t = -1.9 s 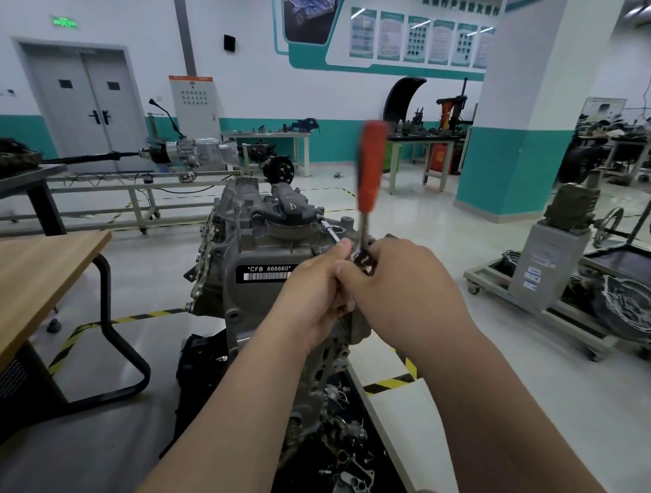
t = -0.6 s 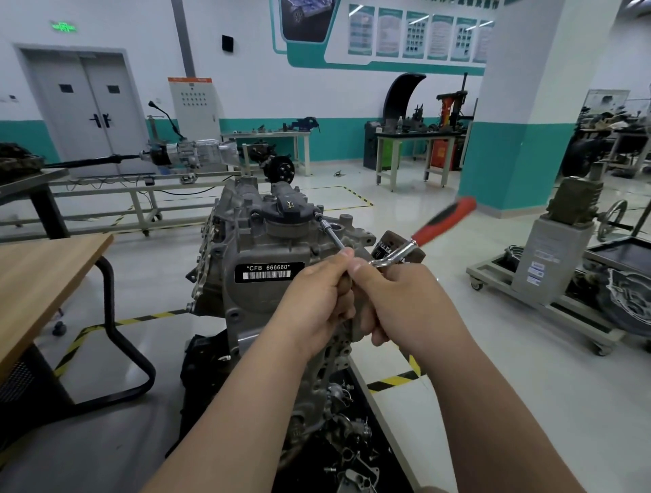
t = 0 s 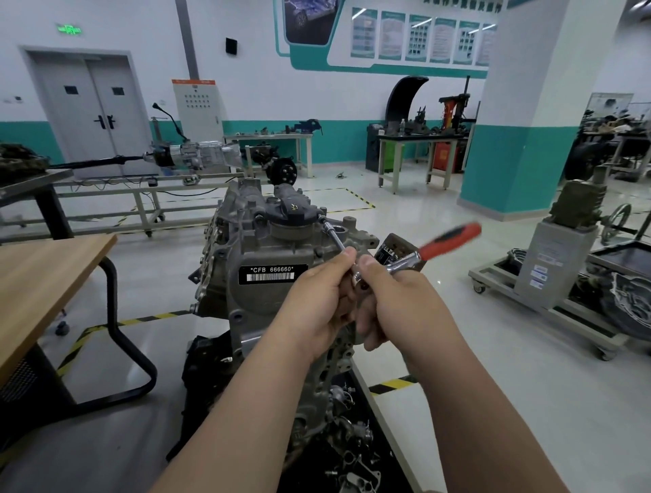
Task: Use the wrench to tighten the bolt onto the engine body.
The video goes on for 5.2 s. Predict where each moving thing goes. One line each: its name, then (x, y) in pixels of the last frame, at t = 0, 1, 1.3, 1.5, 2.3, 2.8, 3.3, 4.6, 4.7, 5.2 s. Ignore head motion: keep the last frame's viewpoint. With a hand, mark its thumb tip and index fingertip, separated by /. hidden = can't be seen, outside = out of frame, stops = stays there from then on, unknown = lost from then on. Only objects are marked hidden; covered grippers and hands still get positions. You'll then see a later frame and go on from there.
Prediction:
ratchet wrench with red handle: (412, 259) (409, 251) (362, 243) (391, 239) (366, 277) (381, 224) (405, 276) (388, 238) (401, 248) (368, 276)
left hand: (354, 249)/(361, 278) (353, 252)/(360, 275) (352, 252)/(369, 267) (352, 250)/(359, 271) (352, 249)/(363, 280) (353, 247)/(364, 260) (351, 244)/(366, 267) stops
right hand: (363, 255)/(353, 308) (353, 258)/(362, 316) (340, 264)/(373, 291) (354, 256)/(370, 307) (372, 251)/(347, 291) (347, 250)/(383, 285) (368, 255)/(335, 284) (350, 259)/(377, 305) (357, 253)/(365, 306) (371, 257)/(351, 275)

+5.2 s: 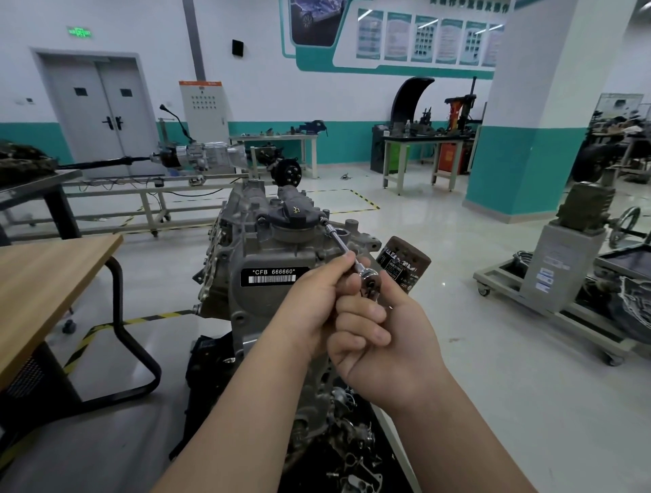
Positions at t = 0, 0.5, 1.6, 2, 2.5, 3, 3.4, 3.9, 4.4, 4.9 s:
ratchet wrench with red handle: (368, 280) (409, 270) (356, 283) (360, 285) (382, 244) (402, 264) (361, 284) (360, 247) (359, 276) (409, 262)
left hand: (357, 253)/(370, 267) (354, 253)/(357, 276) (347, 251)/(366, 271) (352, 255)/(366, 276) (352, 256)/(365, 270) (348, 250)/(357, 279) (351, 254)/(364, 274) (351, 256)/(364, 270) (349, 252)/(349, 282) (352, 237)/(350, 268)
right hand: (372, 261)/(351, 279) (361, 254)/(349, 305) (365, 259)/(334, 286) (369, 262)/(340, 291) (337, 269)/(371, 304) (362, 252)/(346, 311) (368, 262)/(338, 286) (338, 273)/(370, 312) (367, 253)/(335, 281) (358, 234)/(349, 292)

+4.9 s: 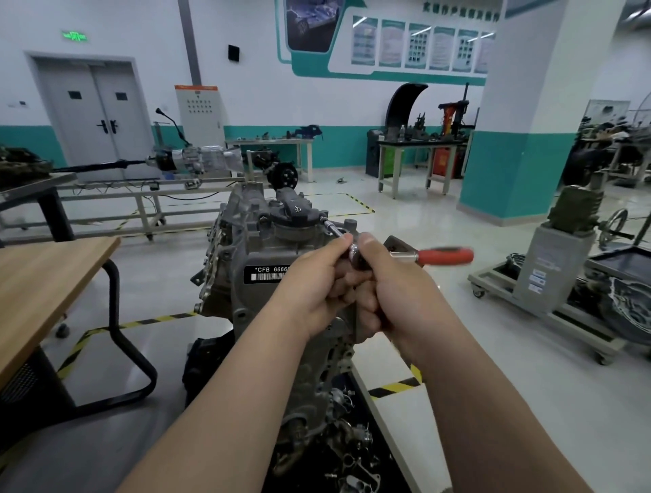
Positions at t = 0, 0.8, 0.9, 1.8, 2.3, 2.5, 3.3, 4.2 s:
ratchet wrench with red handle: (407, 257) (402, 241) (411, 255) (409, 257) (342, 224) (352, 229) (370, 266) (345, 223)
left hand: (351, 234)/(350, 263) (306, 147)/(308, 167) (316, 159)/(311, 174) (336, 216)/(322, 216) (335, 217)/(326, 213) (334, 211)/(320, 211) (335, 215)/(316, 213) (332, 217)/(321, 210)
right hand: (358, 230)/(350, 285) (362, 243)/(357, 290) (373, 236)/(350, 273) (366, 239)/(341, 264) (343, 240)/(354, 239) (335, 244)/(339, 251) (372, 243)/(346, 252) (341, 243)/(350, 244)

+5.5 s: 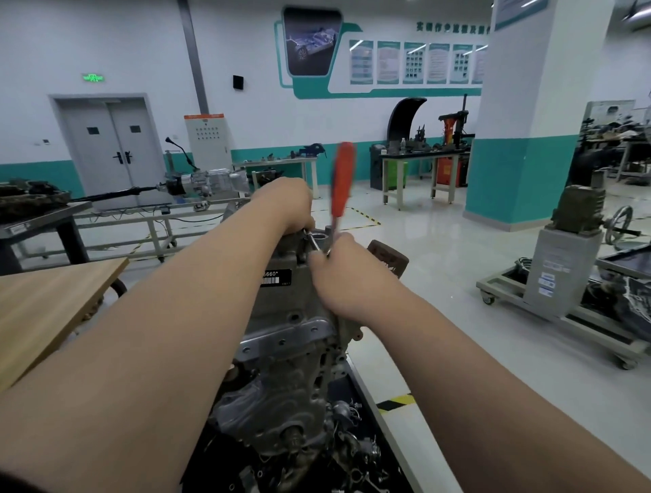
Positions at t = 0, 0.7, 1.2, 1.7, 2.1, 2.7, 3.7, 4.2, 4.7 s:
ratchet wrench with red handle: (335, 223) (357, 246) (363, 248) (310, 223) (362, 239) (337, 275) (352, 238) (333, 276) (322, 229)
right hand: (315, 248)/(324, 262) (313, 246)/(304, 260) (318, 241)/(306, 260) (307, 242)/(320, 248) (319, 242)/(313, 256) (334, 251)/(312, 255) (316, 246)/(310, 250) (336, 252)/(313, 257) (300, 246)/(313, 252)

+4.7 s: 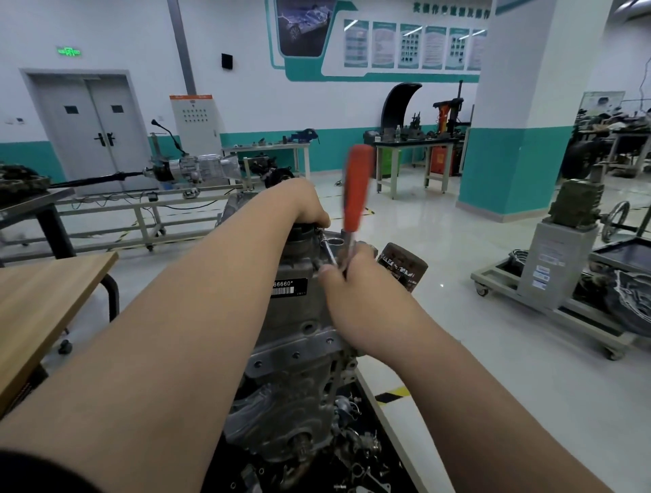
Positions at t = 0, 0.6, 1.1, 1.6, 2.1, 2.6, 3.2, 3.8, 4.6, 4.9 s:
ratchet wrench with red handle: (348, 239) (355, 245) (368, 289) (381, 253) (332, 248) (364, 296) (386, 251) (389, 232) (404, 286) (406, 270)
right hand: (324, 258)/(337, 263) (324, 258)/(325, 261) (369, 260)/(345, 273) (335, 258)/(329, 279) (324, 264)/(333, 265) (354, 267)/(342, 276) (347, 265)/(340, 280) (354, 253)/(345, 260) (359, 267)/(348, 273) (359, 267)/(346, 276)

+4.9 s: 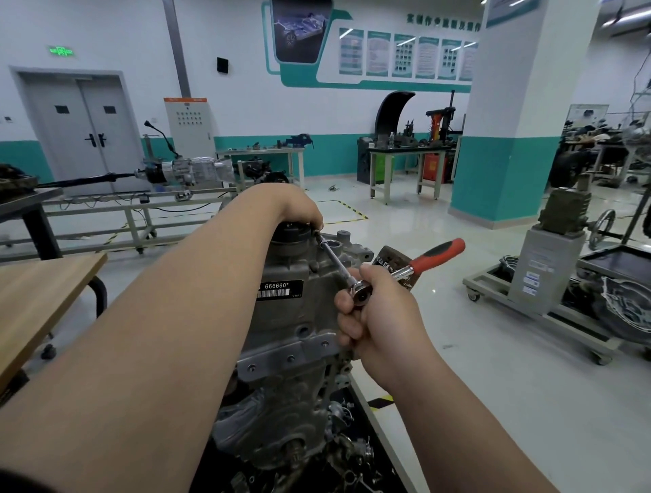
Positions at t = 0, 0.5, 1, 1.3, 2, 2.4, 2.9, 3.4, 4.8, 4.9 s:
ratchet wrench with red handle: (403, 272) (330, 253) (382, 259) (360, 300) (388, 250) (331, 248) (371, 294) (357, 296) stops
right hand: (356, 269)/(343, 278) (323, 264)/(332, 251) (334, 258)/(326, 269) (353, 269)/(335, 283) (346, 263)/(343, 286) (328, 262)/(336, 267) (360, 264)/(350, 279) (352, 265)/(335, 280) (355, 265)/(331, 279) (353, 265)/(327, 277)

